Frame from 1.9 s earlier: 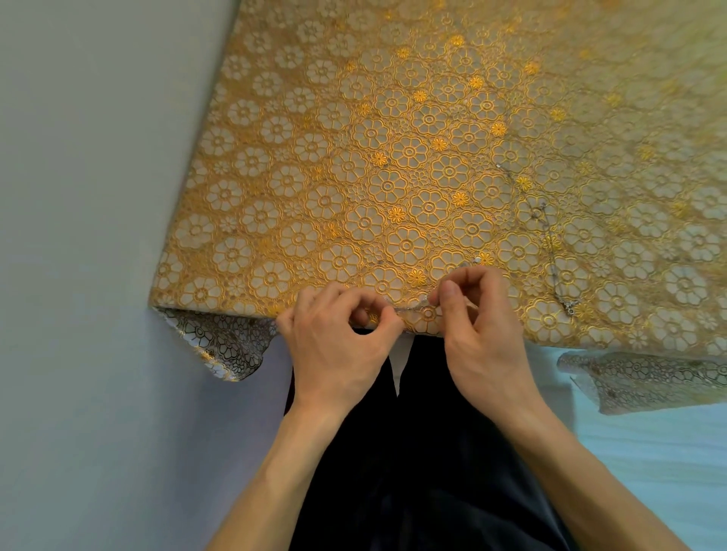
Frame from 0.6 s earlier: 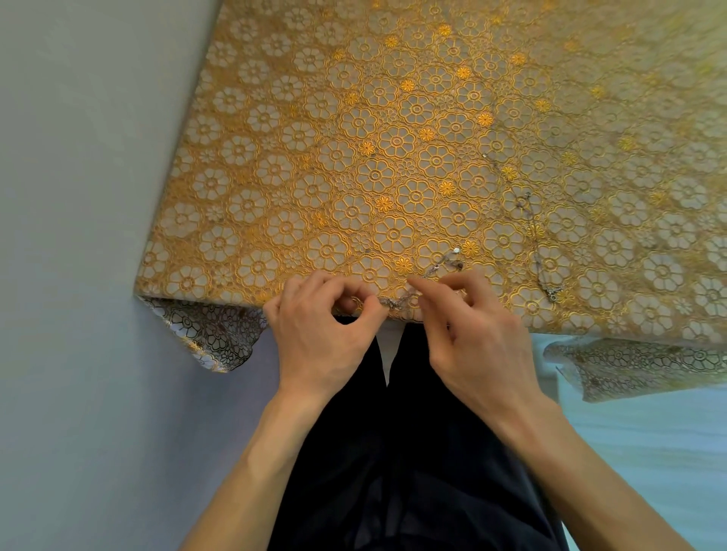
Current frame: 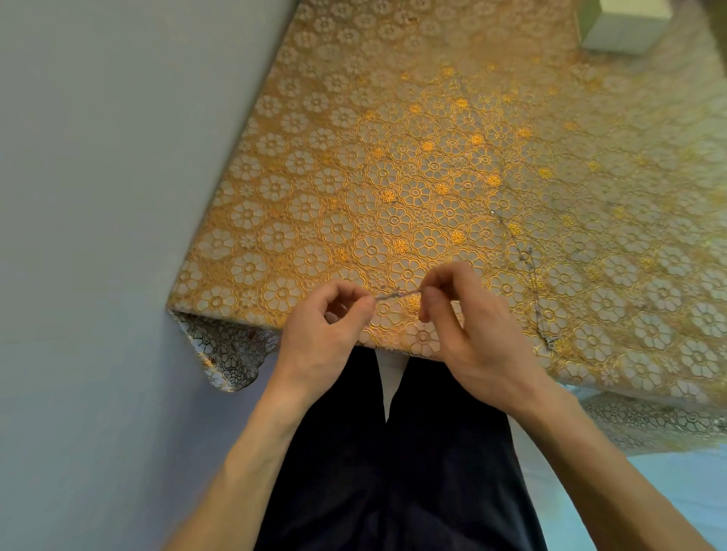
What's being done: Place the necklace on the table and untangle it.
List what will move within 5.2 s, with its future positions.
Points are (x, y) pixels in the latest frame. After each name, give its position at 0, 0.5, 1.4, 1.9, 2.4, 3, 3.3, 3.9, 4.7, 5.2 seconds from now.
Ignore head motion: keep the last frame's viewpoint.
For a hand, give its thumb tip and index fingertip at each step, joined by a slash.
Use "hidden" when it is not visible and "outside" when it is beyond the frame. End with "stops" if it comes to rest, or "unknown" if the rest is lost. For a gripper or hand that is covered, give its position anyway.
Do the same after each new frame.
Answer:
thin silver necklace: (398, 294) (453, 266) (441, 295) (427, 280) (415, 266) (401, 300) (400, 306) (358, 311) (398, 275) (413, 255)
left hand: (372, 297)/(373, 300) (449, 308)/(451, 307) (383, 299)/(385, 304) (361, 271)/(366, 274) (348, 248)/(354, 257) (348, 295)/(346, 288) (342, 304)/(341, 298) (337, 308)/(339, 295) (390, 251)/(389, 245) (413, 239)/(410, 244)
right hand: (426, 290)/(423, 295) (484, 240)/(473, 250) (505, 284)/(496, 293) (490, 282)/(484, 289) (478, 270)/(473, 279) (461, 294)/(462, 293) (462, 297)/(463, 297) (369, 311)/(373, 306) (411, 284)/(415, 273) (409, 264)/(412, 262)

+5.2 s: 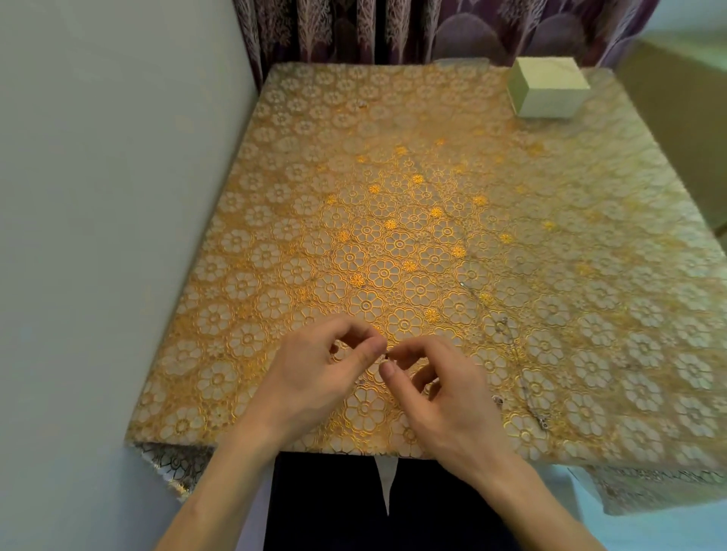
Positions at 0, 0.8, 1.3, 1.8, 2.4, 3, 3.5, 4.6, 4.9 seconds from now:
thin silver necklace: (387, 356) (400, 388) (393, 430) (392, 457) (387, 455) (379, 435) (393, 435) (358, 380) (363, 388)
left hand: (385, 340)/(384, 345) (394, 356)/(394, 339) (389, 441)/(391, 436) (386, 454)/(389, 461) (373, 450)/(373, 456) (326, 431)/(335, 439) (338, 433)/(341, 440) (358, 392)/(343, 360) (356, 414)/(348, 368)
right hand: (385, 365)/(388, 362) (406, 391)/(399, 392) (403, 433)/(393, 427) (400, 452)/(390, 447) (407, 442)/(407, 452) (432, 423)/(428, 425) (453, 393)/(444, 410) (358, 386)/(371, 372) (419, 428)/(423, 398)

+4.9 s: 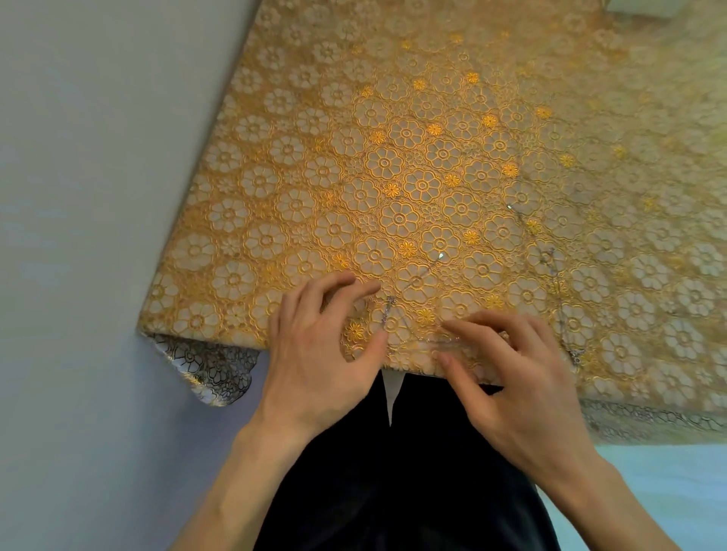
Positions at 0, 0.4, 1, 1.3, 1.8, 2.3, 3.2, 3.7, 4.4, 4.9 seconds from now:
thin silver necklace: (392, 307) (428, 324) (456, 305) (444, 301) (428, 307) (403, 329) (404, 347) (403, 354) (407, 372) (405, 377)
left hand: (383, 332)/(378, 285) (397, 303)/(386, 293) (390, 310)/(395, 294) (362, 301)/(365, 286) (365, 305)/(357, 287) (390, 319)/(386, 299) (389, 372)/(384, 346) (395, 372)/(395, 372) (387, 388)/(390, 395) (378, 387)/(382, 388)
right hand: (447, 353)/(453, 325) (479, 346)/(486, 344) (524, 292)/(525, 292) (521, 293)/(519, 289) (493, 287)/(491, 284) (413, 333)/(415, 330) (405, 357)/(405, 366) (407, 374)/(407, 374) (421, 376)/(421, 386) (431, 393)/(433, 406)

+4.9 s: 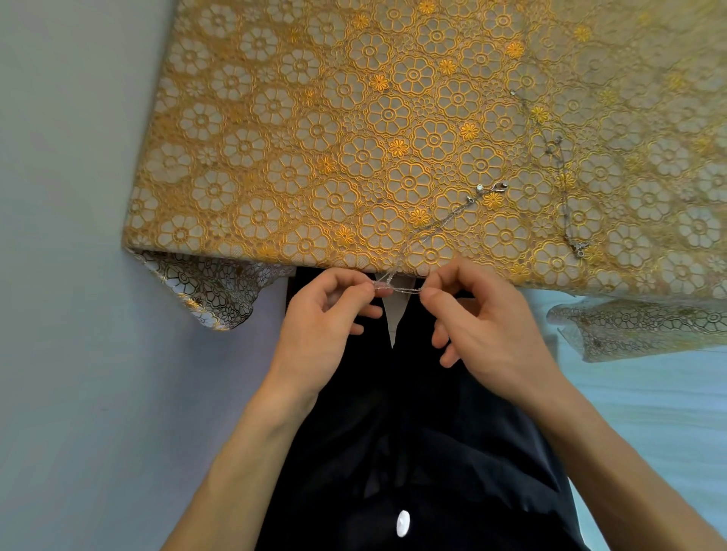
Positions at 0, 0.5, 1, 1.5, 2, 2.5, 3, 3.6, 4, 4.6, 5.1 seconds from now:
thin silver necklace: (396, 273) (395, 268) (404, 268) (415, 273) (400, 231) (394, 195) (379, 148) (390, 165) (410, 155) (453, 125) (549, 85)
silver chain with clasp: hidden hidden hidden hidden hidden hidden hidden hidden hidden (331, 109) (344, 96)
left hand: (370, 285)/(375, 287) (365, 295)/(372, 300) (367, 301)/(378, 284) (359, 280)/(373, 282) (322, 213)/(339, 221) (302, 183)/(311, 194) (278, 155)/(292, 161) (272, 151)/(281, 152) (275, 142)/(279, 145) (255, 78)/(257, 88) (250, 85)/(246, 80)
right hand: (425, 289)/(427, 300) (422, 255)/(417, 210) (444, 229)/(442, 232) (480, 218)/(481, 220) (471, 227)/(471, 226) (480, 186)/(480, 183) (461, 119)/(461, 112) (480, 141)/(492, 162) (498, 139)/(505, 168) (526, 113)/(536, 149) (626, 60)/(600, 94)

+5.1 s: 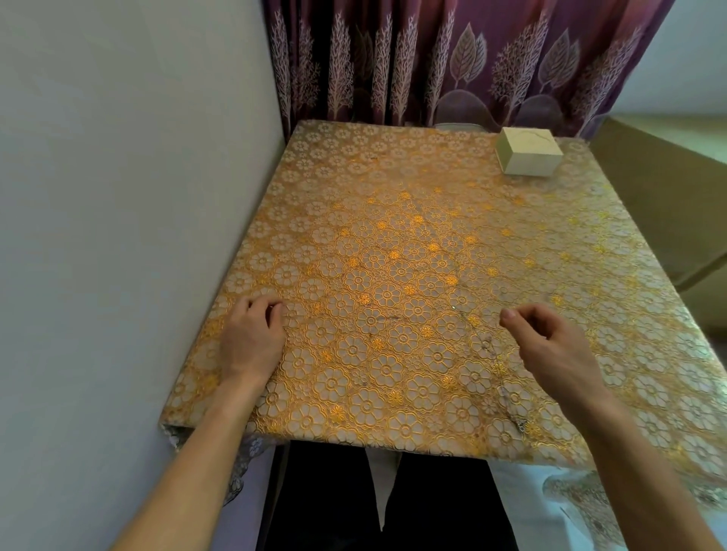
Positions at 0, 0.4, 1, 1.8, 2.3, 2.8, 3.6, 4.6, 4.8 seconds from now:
thin silver necklace: (466, 317) (495, 321) (524, 338) (471, 351) (410, 421) (415, 466) (406, 407) (402, 412) (389, 413)
silver chain with clasp: (341, 316) (343, 315) (348, 325) (347, 333) stops
left hand: (278, 302)/(275, 297) (276, 302)/(272, 298) (277, 302)/(273, 301) (294, 341)/(296, 338) (405, 440)/(408, 437) (414, 437)/(418, 447) (361, 414)/(364, 427) (351, 359)/(340, 396) (342, 378)/(345, 397)
right hand: (503, 309)/(497, 323) (547, 303)/(536, 317) (585, 306)/(571, 321) (494, 323)/(483, 332) (403, 423)/(401, 434) (418, 435)/(415, 443) (461, 385)/(450, 384) (438, 387)/(435, 399) (430, 390)/(429, 399)

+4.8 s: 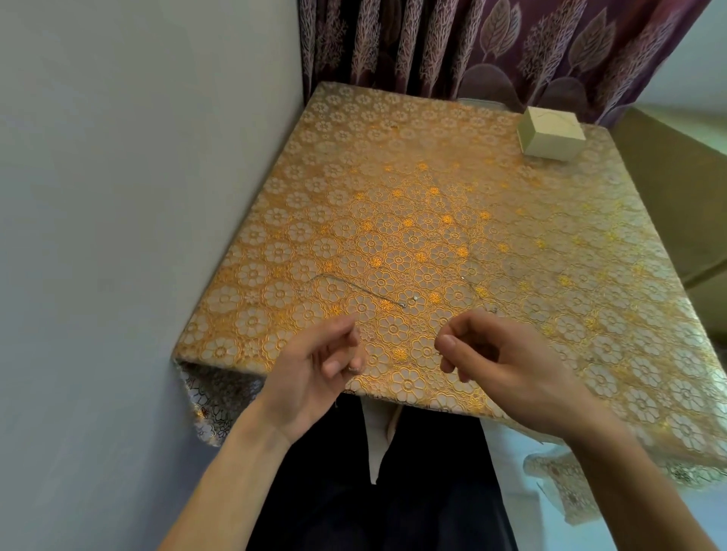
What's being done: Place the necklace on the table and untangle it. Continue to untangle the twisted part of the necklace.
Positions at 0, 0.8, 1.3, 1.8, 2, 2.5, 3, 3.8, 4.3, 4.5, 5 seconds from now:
thin silver necklace: (400, 358) (415, 353) (437, 343) (463, 312) (450, 293) (445, 285) (477, 325) (431, 405) (423, 408) (420, 412) (415, 412)
left hand: (359, 320)/(359, 339) (352, 368)/(331, 390) (345, 374)/(348, 401) (467, 306)/(482, 321) (430, 292)/(450, 317) (348, 285)/(362, 312) (466, 340)/(479, 355) (433, 453)/(441, 447) (410, 466)/(415, 470) (396, 465)/(400, 469) (377, 460)/(381, 465)
right hand: (441, 340)/(439, 349) (469, 300)/(462, 310) (481, 292)/(459, 283) (477, 279)/(462, 264) (499, 263)/(489, 245) (544, 247)/(536, 231) (495, 291)/(491, 281) (441, 456)/(436, 457) (413, 442)/(406, 459) (402, 451)/(393, 456) (401, 439)/(396, 443)

